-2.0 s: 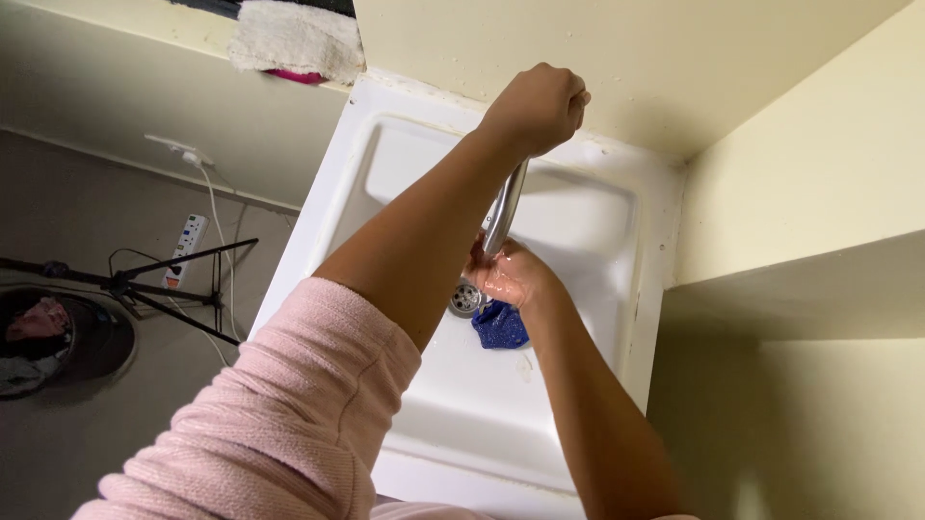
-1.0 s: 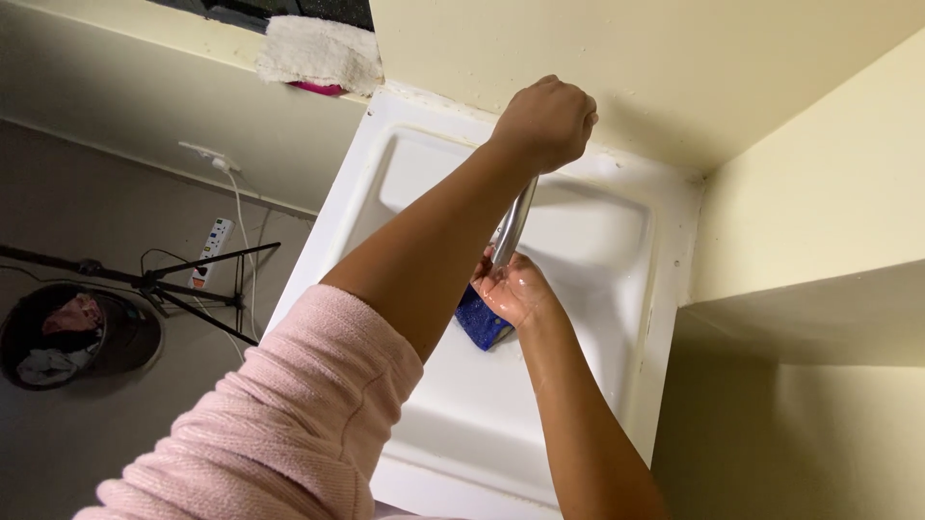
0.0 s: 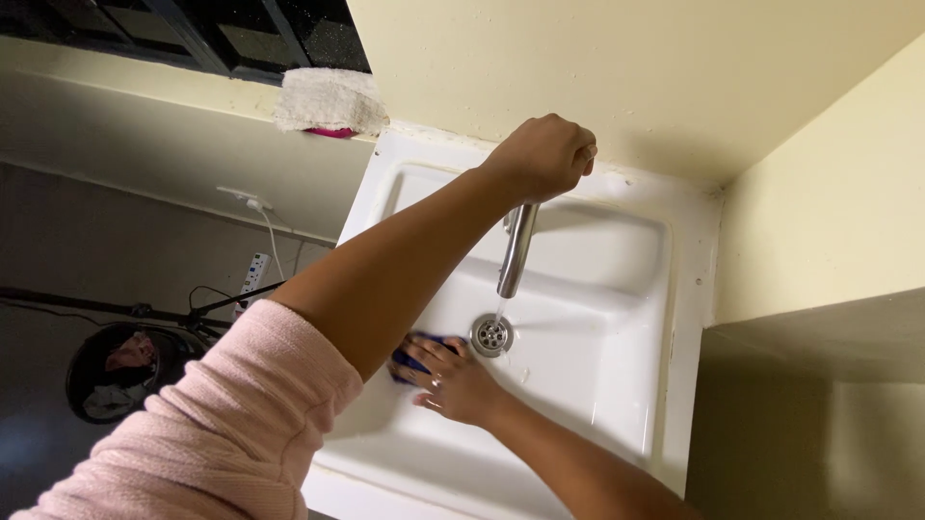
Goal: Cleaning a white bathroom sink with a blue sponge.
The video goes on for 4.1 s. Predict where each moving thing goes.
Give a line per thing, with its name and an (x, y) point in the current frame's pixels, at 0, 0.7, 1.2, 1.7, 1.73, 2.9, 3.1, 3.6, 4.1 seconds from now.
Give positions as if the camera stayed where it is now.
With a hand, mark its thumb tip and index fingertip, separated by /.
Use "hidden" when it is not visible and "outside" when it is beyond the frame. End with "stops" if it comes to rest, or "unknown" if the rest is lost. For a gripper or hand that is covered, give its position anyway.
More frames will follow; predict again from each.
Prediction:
blue sponge: (422, 355) (493, 364) (476, 381) (395, 382) (397, 395) (491, 398) stops
left hand: (579, 153)/(572, 175) (597, 185)/(586, 140) (384, 359)/(412, 357) (410, 285)/(409, 308) (416, 289)/(415, 311) (565, 206)/(576, 175) (557, 196)/(565, 183) stops
right hand: (415, 403)/(401, 370) (498, 325)/(498, 307) (548, 314)/(525, 331) (415, 313)/(422, 335) (426, 320)/(434, 346) (520, 304)/(498, 299) (509, 300)/(496, 297) (499, 292)/(481, 292) (524, 305)/(518, 308)

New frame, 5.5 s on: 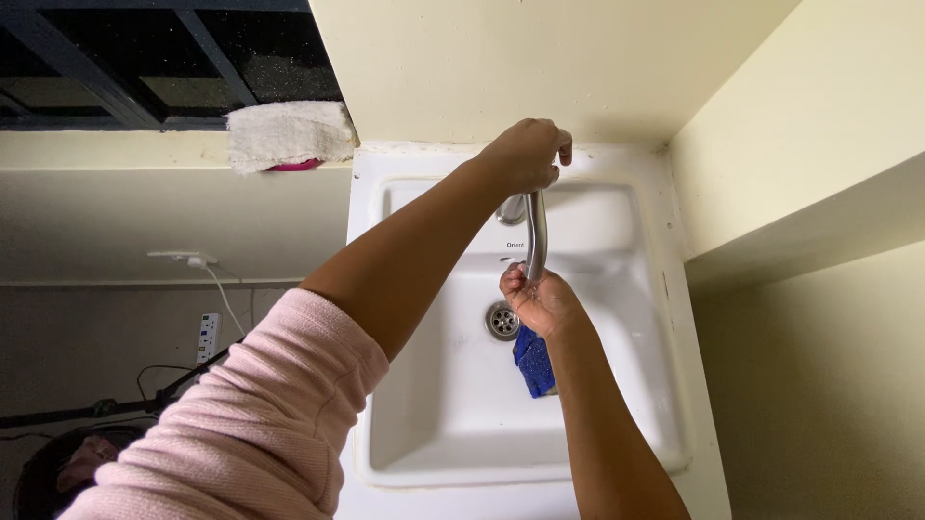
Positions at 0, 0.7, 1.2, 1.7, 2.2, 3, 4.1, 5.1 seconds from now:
blue sponge: (535, 363) (535, 363) (535, 363) (535, 363) (462, 344) (467, 412) (549, 311) (535, 324)
left hand: (549, 175)/(561, 163) (548, 175)/(562, 162) (546, 171)/(560, 160) (549, 171)/(563, 158) (541, 170)/(558, 161) (565, 178)/(575, 105) (421, 389)/(433, 374) (408, 321)/(415, 310)
right hand: (522, 263)/(523, 268) (519, 290)/(507, 300) (514, 264)/(518, 264) (550, 400)/(562, 404) (479, 340)/(460, 327) (474, 410)/(482, 396) (553, 276)/(536, 273) (528, 305)/(534, 316)

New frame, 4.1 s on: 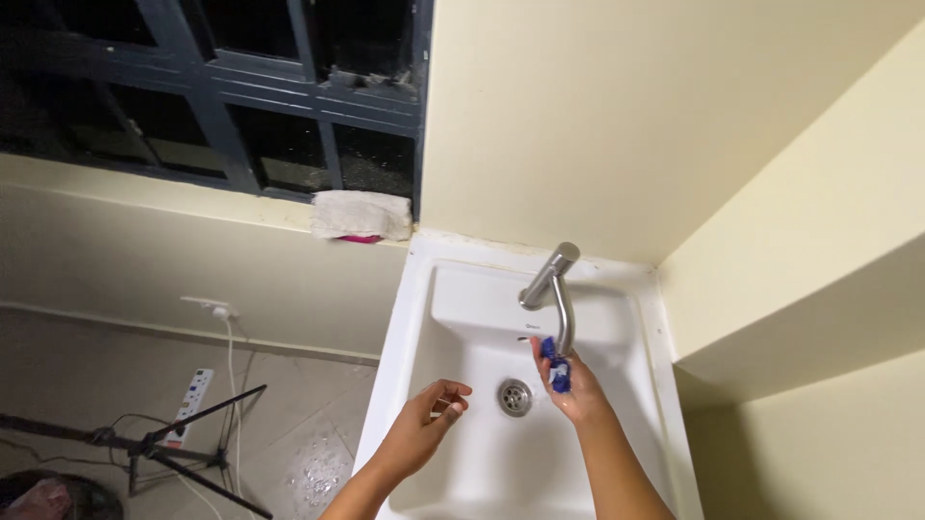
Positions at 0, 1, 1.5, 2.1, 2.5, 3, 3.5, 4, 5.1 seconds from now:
blue sponge: (556, 365) (537, 385) (528, 388) (518, 391) stops
white cloth: (361, 215) (361, 215) (375, 215) (379, 213) (335, 210) (338, 213) (368, 219) (361, 206) (361, 206)
cream soap bar: hidden hidden hidden hidden (367, 229) (380, 239) (395, 250) (555, 410) (548, 371)
left hand: (461, 405)/(468, 397) (449, 354)/(453, 348) (409, 258)/(415, 239) (373, 227)/(379, 217) (327, 222)/(332, 211) (323, 216)/(329, 209) (354, 230)/(350, 219) (418, 254)/(421, 239) (557, 243)/(553, 251)
right hand: (559, 342)/(545, 338) (530, 370)/(533, 383) (468, 353)/(480, 337) (446, 309)/(456, 291) (391, 244)/(374, 232) (363, 244)/(366, 243) (387, 259)/(393, 241) (550, 392)/(552, 385) (542, 348)/(535, 350)

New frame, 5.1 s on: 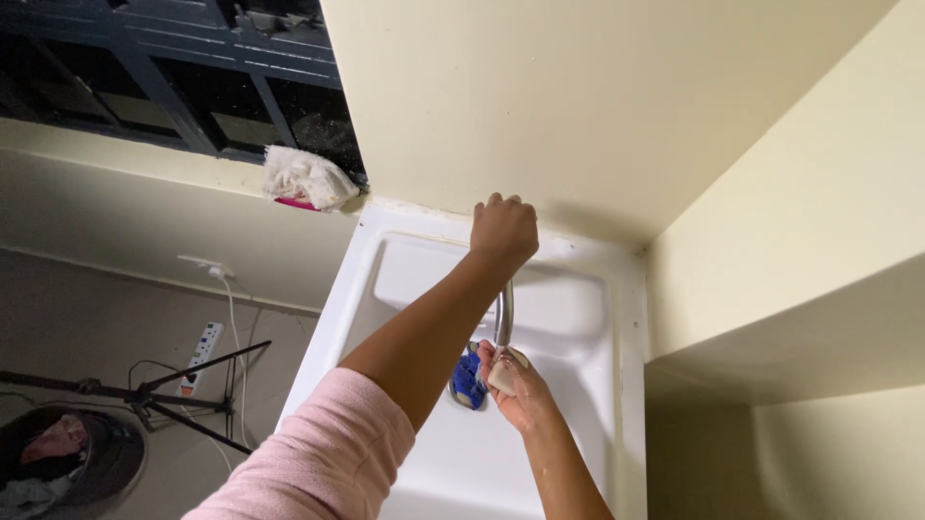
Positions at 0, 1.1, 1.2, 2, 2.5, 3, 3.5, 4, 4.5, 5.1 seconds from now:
blue sponge: (468, 380) (468, 380) (468, 380) (468, 380) (468, 380) (468, 380) (468, 380) (468, 380) (468, 409) (471, 405)
cream soap bar: (504, 374) (496, 367) (502, 361) (517, 356) (518, 371) (491, 371) (493, 372) (509, 368) (436, 439) (488, 372)
left hand: (519, 226)/(518, 234) (521, 232)/(521, 245) (522, 232)/(522, 243) (525, 231)/(523, 243) (526, 234)/(526, 244) (525, 235)/(524, 249) (527, 234)/(529, 245) (552, 233)/(532, 173) (433, 393)/(473, 411) (459, 409)/(483, 408)
right hand: (501, 347)/(494, 348) (505, 344)/(491, 347) (521, 336)/(488, 341) (495, 358)/(510, 346) (536, 336)/(511, 347) (490, 341)/(476, 337) (502, 357)/(488, 340) (488, 389)/(511, 361) (402, 436)/(434, 427) (482, 367)/(500, 361)

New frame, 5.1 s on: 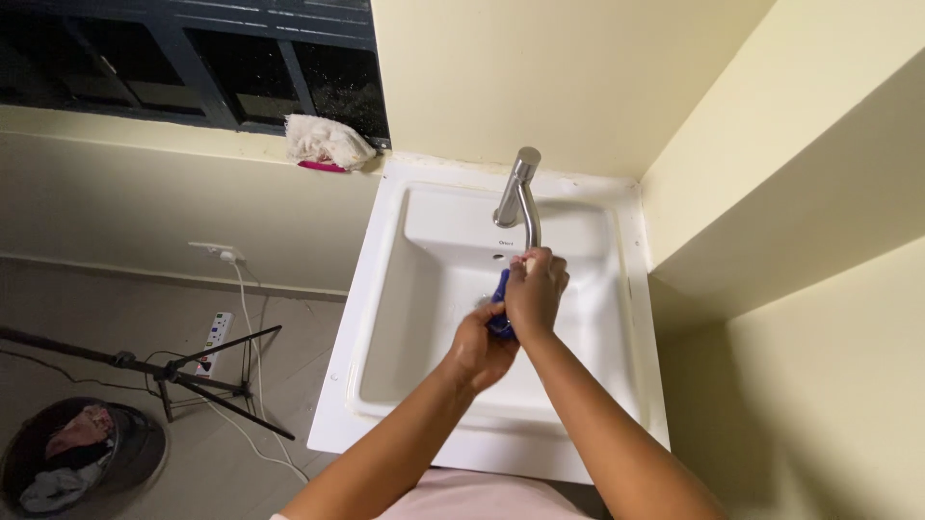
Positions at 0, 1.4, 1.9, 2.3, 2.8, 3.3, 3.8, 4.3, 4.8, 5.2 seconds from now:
blue sponge: (502, 306) (520, 324) (490, 302) (485, 293) (465, 304) (425, 286) (399, 232) (453, 239) (483, 287) (471, 247)
cream soap bar: (519, 264) hidden hidden hidden hidden hidden hidden hidden (500, 270) (472, 277)
small white soap fragment: hidden (513, 328) (505, 306) (547, 260) (568, 192) (435, 189) (348, 88) hidden hidden hidden
left hand: (496, 300)/(516, 297) (491, 304)/(504, 309) (474, 291)/(488, 293) (465, 286)/(477, 285) (448, 299)/(456, 301) (409, 280)/(419, 279) (387, 230)/(397, 228) (427, 223)/(436, 223) (469, 246)/(493, 274) (480, 251)/(512, 257)
right hand: (514, 261)/(528, 256) (541, 303)/(542, 282) (495, 311)/(507, 286) (546, 267)/(548, 262) (574, 200)/(585, 200) (432, 191)/(442, 189) (348, 103)/(344, 105) (493, 218)/(483, 229) (465, 279)/(482, 260) (442, 283)/(464, 241)

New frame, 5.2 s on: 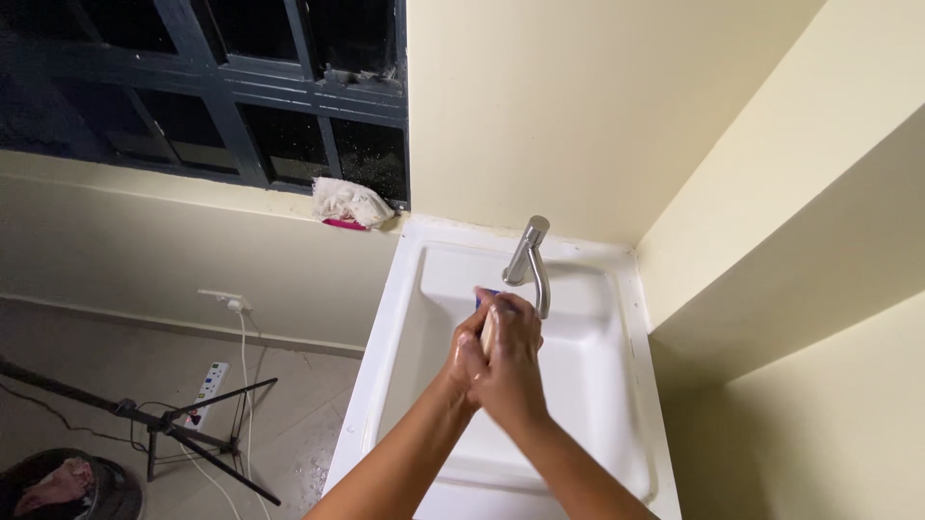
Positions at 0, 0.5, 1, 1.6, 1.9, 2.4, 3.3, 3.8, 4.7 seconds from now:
blue sponge: (487, 303) (489, 331) (514, 377) (471, 364) (482, 365) (508, 343) (513, 309) (512, 303) (479, 322)
cream soap bar: (488, 331) (505, 295) (518, 308) (481, 371) (504, 331) (550, 366) (567, 322) (549, 309) (513, 285)
left hand: (492, 308)/(521, 314) (478, 280)/(521, 285) (477, 309)/(530, 309) (478, 296)/(524, 300) (483, 293)/(530, 304) (487, 282)/(518, 265) (492, 288)/(499, 284) (509, 301)/(517, 294) (471, 304)/(508, 298)
right hand: (461, 335)/(483, 298) (479, 288)/(498, 276) (492, 303)/(512, 293) (470, 343)/(484, 328) (478, 329)/(498, 304) (530, 350)/(520, 342) (541, 312)/(547, 315) (533, 295)/(540, 287) (478, 280)/(499, 285)

